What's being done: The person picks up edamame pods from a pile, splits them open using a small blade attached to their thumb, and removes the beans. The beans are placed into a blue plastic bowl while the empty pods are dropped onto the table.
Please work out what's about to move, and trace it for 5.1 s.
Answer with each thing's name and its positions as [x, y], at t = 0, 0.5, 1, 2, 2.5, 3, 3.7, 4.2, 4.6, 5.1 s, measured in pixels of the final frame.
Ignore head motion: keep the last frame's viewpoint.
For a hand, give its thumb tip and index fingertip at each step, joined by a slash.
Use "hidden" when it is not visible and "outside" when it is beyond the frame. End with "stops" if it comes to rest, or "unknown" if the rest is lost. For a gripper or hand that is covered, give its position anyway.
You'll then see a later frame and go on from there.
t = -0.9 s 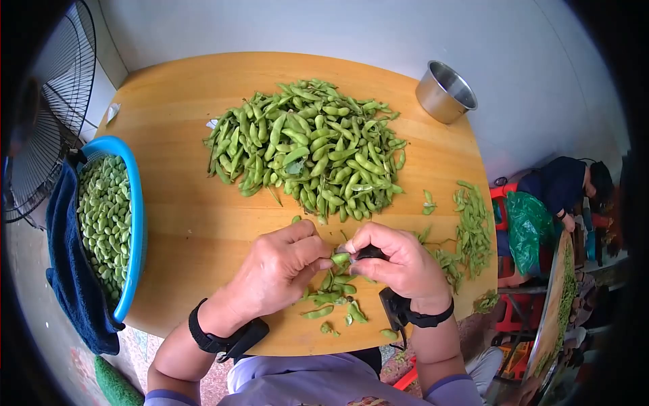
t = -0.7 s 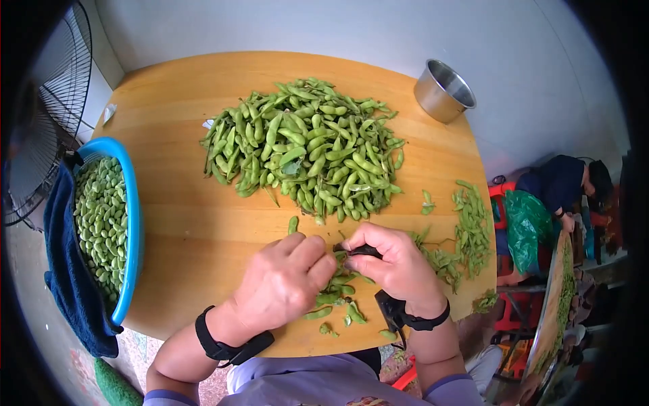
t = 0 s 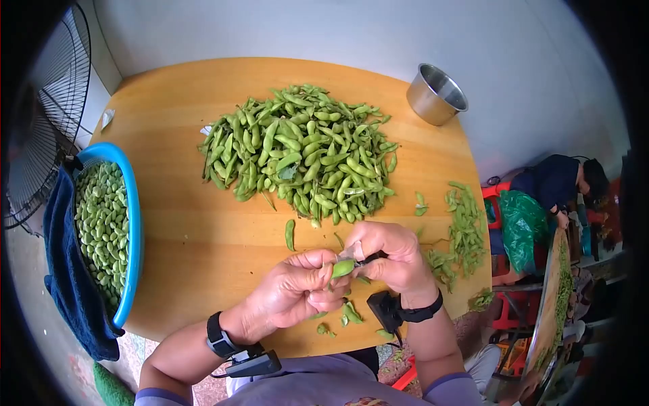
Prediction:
small black-handled blade: [371, 258] [363, 263] [368, 266] [378, 240] [374, 231] [366, 230] [364, 236] [365, 240] [371, 242] [361, 250]
green edamame pod: hidden hidden hidden hidden hidden [339, 229] [340, 236] [341, 244] [344, 258] [337, 252]
left hand: [326, 267]/[340, 269] [342, 279]/[334, 268] [342, 278]/[345, 269] [290, 227]/[298, 219] [295, 223]/[302, 216] [330, 241]/[330, 231] [330, 246]/[330, 243] [332, 252]/[334, 251] [332, 253]/[336, 249] [333, 259]/[329, 253]
right hand: [353, 267]/[356, 257] [352, 267]/[353, 264] [360, 278]/[360, 271] [368, 250]/[361, 236] [365, 242]/[363, 234] [357, 239]/[350, 226] [351, 245]/[352, 235] [350, 251]/[352, 241] [355, 251]/[358, 243] [344, 258]/[350, 251]

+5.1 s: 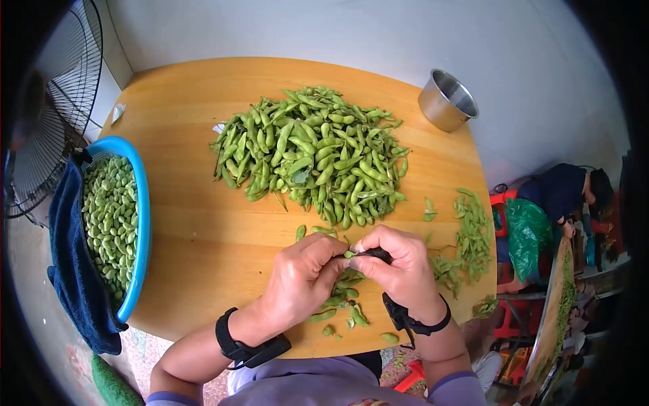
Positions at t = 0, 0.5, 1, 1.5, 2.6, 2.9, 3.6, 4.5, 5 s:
small black-handled blade: [372, 254] [376, 242] [372, 244] [374, 237] [374, 245] [379, 247] [370, 253] [376, 249] [371, 248]
green edamame pod: [348, 255] [353, 245] [348, 254] [348, 241] [356, 247] [357, 252] [350, 256] [352, 251] [345, 246]
left hand: [343, 262]/[340, 255] [347, 249]/[348, 246] [342, 247]/[341, 246] [329, 235]/[334, 230] [345, 258]/[346, 260] [348, 265]/[354, 271] [344, 267]/[342, 264] [346, 259]/[345, 261] [336, 243]/[343, 248]
right hand: [355, 261]/[361, 254] [361, 250]/[360, 244] [359, 252]/[357, 247] [362, 240]/[364, 238] [359, 255]/[360, 243] [362, 259]/[366, 250] [357, 264]/[359, 254] [359, 258]/[366, 253] [355, 257]/[360, 251]

